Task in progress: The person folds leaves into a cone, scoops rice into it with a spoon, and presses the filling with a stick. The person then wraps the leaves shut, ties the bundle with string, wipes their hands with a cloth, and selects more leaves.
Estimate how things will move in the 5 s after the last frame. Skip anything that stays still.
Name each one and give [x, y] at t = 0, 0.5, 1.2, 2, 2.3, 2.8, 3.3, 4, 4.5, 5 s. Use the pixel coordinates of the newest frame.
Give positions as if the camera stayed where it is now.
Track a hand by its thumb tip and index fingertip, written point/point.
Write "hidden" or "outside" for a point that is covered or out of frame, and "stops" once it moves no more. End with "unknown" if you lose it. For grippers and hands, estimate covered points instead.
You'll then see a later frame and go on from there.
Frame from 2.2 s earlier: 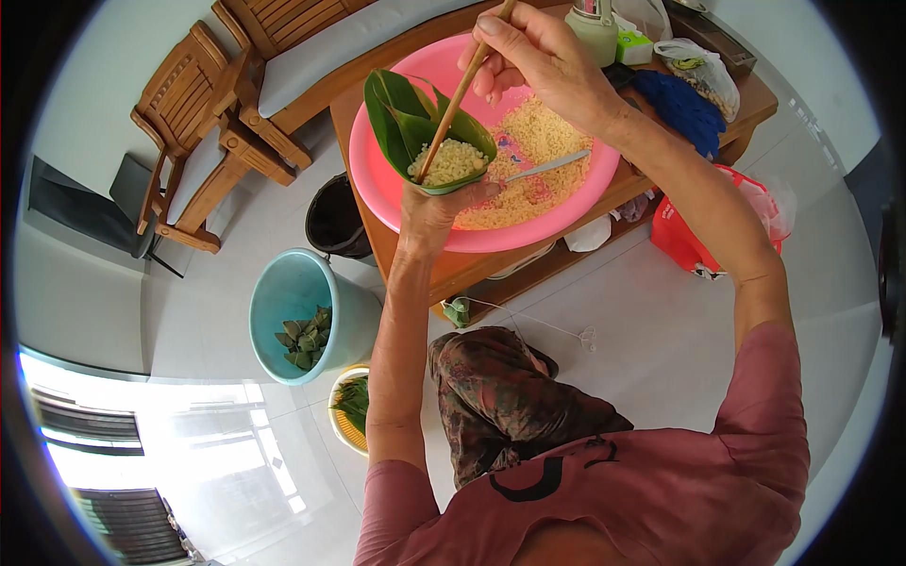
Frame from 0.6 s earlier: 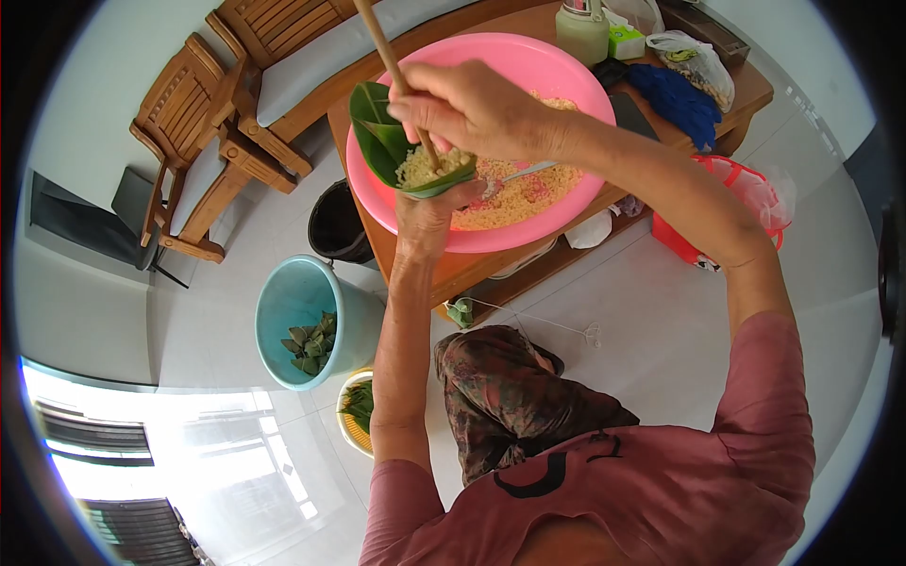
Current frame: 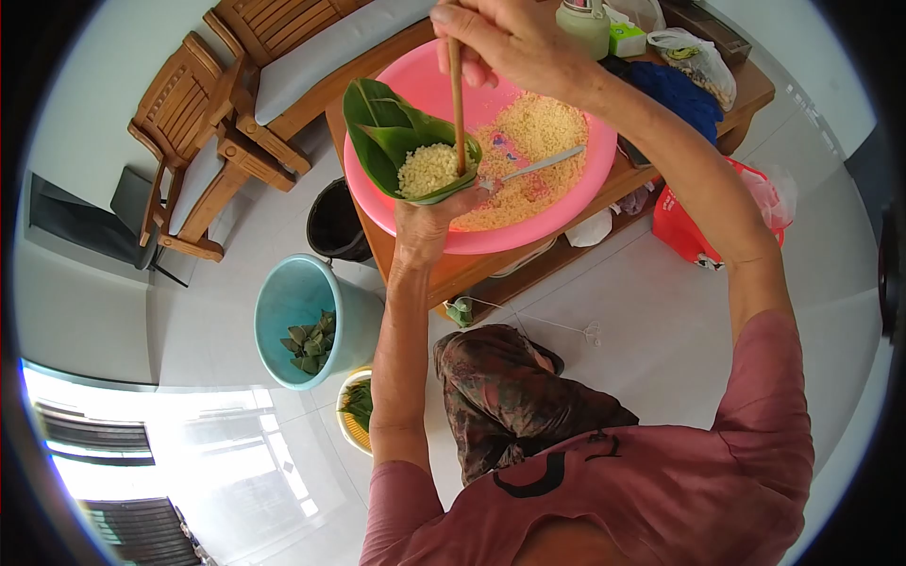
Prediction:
wooden stick: [456, 82] [437, 78] [419, 81] [477, 51] [452, 66] [388, 79] [442, 71] [546, 89] [559, 116] [559, 116]
left hand: [484, 197]/[463, 155] [485, 195]/[464, 153] [487, 190]/[466, 156] [478, 191]/[460, 158] [485, 189]/[465, 154] [485, 188]/[462, 151] [479, 190]/[460, 156] [485, 184]/[465, 156] [493, 188]/[471, 152] [502, 195]/[482, 159]
right hand: [438, 10]/[448, 38] [419, 41]/[434, 61] [388, 36]/[411, 50] outside/[479, 9] [434, 47]/[439, 58] [388, 110]/[403, 117] [412, 45]/[427, 60] [527, 79]/[549, 94] [492, 134]/[479, 132] [484, 159]/[469, 158]

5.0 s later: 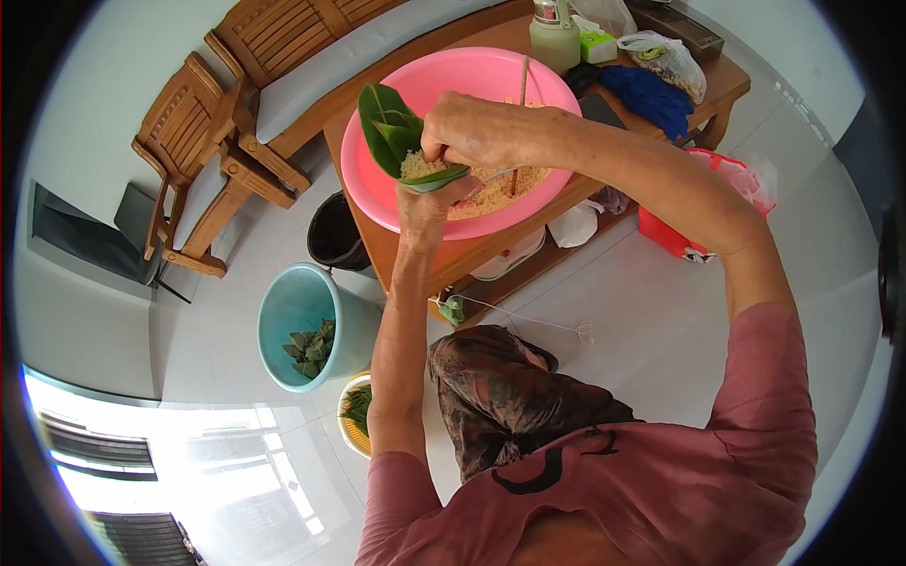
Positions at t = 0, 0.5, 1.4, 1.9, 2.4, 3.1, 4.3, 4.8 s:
right hand: [459, 154]/[446, 155] [429, 168]/[420, 166] [437, 164]/[434, 162] [449, 169]/[436, 169] [441, 172]/[435, 170] [439, 173]/[443, 169] [446, 156]/[446, 157] [438, 149]/[437, 153]

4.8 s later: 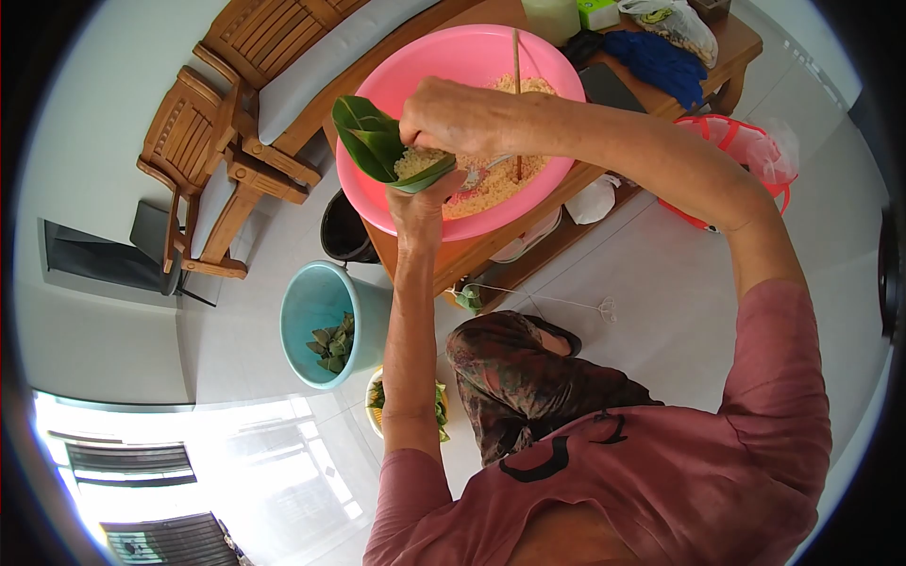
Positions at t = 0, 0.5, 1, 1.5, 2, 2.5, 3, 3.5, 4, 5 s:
rice-filled green leaf cone: [396, 153] [394, 154] [382, 148] [366, 160] [382, 168] [396, 147] [382, 151] [369, 177] [369, 161] [371, 169]
left hand: [461, 175]/[441, 153] [465, 179]/[446, 153] [451, 168]/[430, 140] [427, 180]/[421, 159] [372, 195]/[433, 163] [441, 152]/[442, 142] [439, 159]/[429, 140] [422, 190]/[418, 169] [410, 163]/[411, 156] [391, 179]/[410, 159]
right hand: [426, 145]/[426, 149] [426, 165]/[424, 166] [465, 132]/[452, 131] [439, 124]/[434, 126] [421, 164]/[411, 158] [419, 154]/[430, 150] [398, 162]/[421, 153] [389, 195]/[389, 192] [439, 126]/[437, 116] [398, 161]/[392, 157]

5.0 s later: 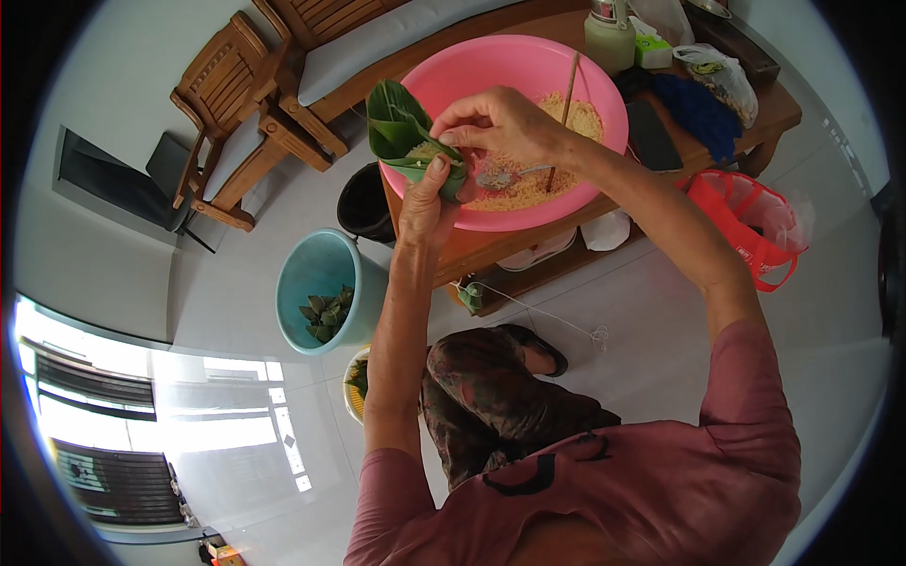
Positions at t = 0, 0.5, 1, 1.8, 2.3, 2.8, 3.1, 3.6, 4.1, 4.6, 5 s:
rice-filled green leaf cone: [418, 144] [411, 157] [389, 177] [279, 406] [333, 470] [352, 458] [346, 460] [347, 451] [351, 447] [349, 441] [346, 437]
single broad green leaf: hidden hidden hidden hidden [392, 383] [382, 373] [335, 401] [287, 427] [288, 429] [301, 425] [301, 416]
left hand: [436, 158]/[456, 145] [456, 160]/[454, 151] [448, 196]/[445, 182] [288, 401]/[292, 393] [353, 469]/[351, 464] [373, 457]/[371, 455] [366, 459]/[365, 455] [372, 455]/[368, 446] [378, 454]/[372, 442] [376, 449]/[373, 434] [373, 446]/[370, 431]
right hand: [446, 143]/[440, 138] [447, 158]/[430, 163] [407, 203]/[411, 171] [434, 122]/[437, 113] [382, 383]/[384, 375] [383, 381]/[384, 376] [339, 406]/[336, 405] [290, 423]/[282, 417] [305, 438]/[294, 429] [320, 434]/[310, 426] [323, 429]/[320, 419]

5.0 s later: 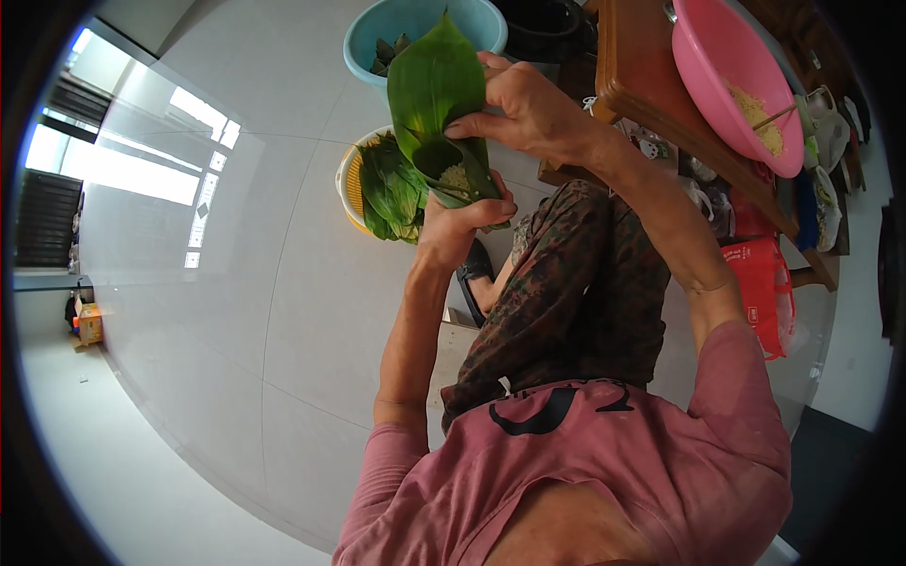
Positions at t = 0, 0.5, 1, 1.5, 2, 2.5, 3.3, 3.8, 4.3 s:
rice-filled green leaf cone: [454, 173] [467, 168] [471, 168] [459, 158] [687, 36] [787, 85] [772, 80] [775, 80] [794, 99]
single broad green leaf: [435, 91] [440, 95] [463, 89] [419, 86] outside [804, 57] [790, 52] [789, 52] [817, 77]
left hand: [503, 208]/[500, 188] [515, 204]/[510, 182] [516, 202]/[512, 180] [504, 189]/[505, 164] [715, 90]/[709, 61] [791, 111]/[786, 107] [778, 106]/[773, 102] [780, 102]/[775, 101] [791, 125]/[790, 121]
right hand: [454, 133]/[454, 119] [464, 131]/[469, 116] [480, 138]/[497, 126] [503, 154]/[476, 130] [729, 71]/[703, 34] [801, 85]/[790, 82] [784, 85]/[781, 78] [788, 81]/[779, 89] [807, 101]/[783, 73]

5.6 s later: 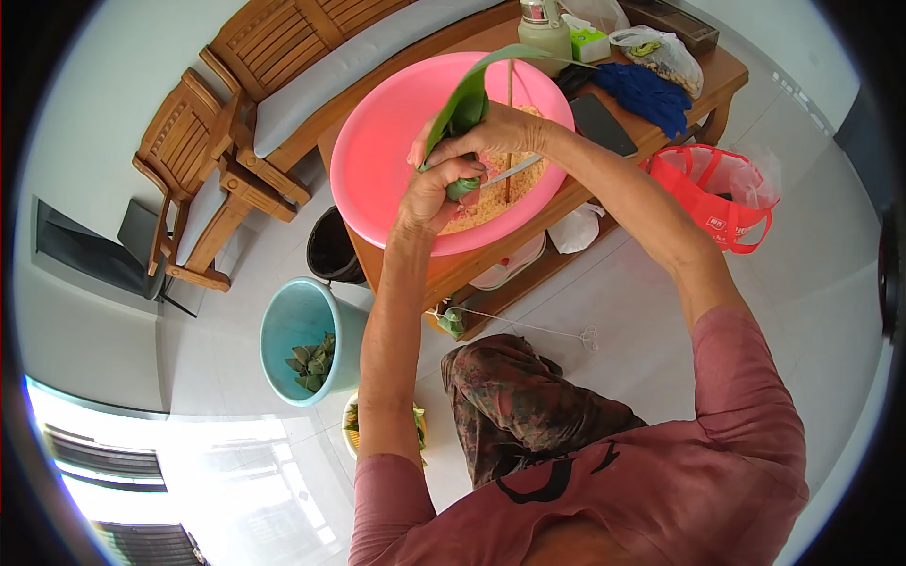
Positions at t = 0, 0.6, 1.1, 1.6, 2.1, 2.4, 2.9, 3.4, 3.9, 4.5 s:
rice-filled green leaf cone: [460, 153] [447, 170] [452, 176] [450, 172] [446, 185] [446, 199] [458, 211] [449, 202] [461, 276] [437, 319]
single broad green leaf: [473, 82] [509, 192] [507, 201] [512, 199] [504, 211] [501, 228] [469, 260] [427, 248] [399, 275] [380, 320]
left hand: [473, 167]/[472, 156] [452, 157]/[459, 141] [380, 139]/[450, 124] [411, 133]/[448, 133] [428, 144]/[452, 143] [433, 147]/[463, 151] [446, 163]/[477, 166] [438, 174]/[458, 162] [436, 333]/[474, 251] [418, 277]/[441, 274]
right hand: [436, 163]/[424, 153] [456, 193]/[420, 163] [455, 196]/[422, 168] [460, 193]/[432, 143] [488, 165]/[448, 157] [482, 194]/[441, 188] [487, 219]/[474, 216] [474, 227]/[446, 155] [473, 262]/[427, 189] [439, 333]/[383, 285]

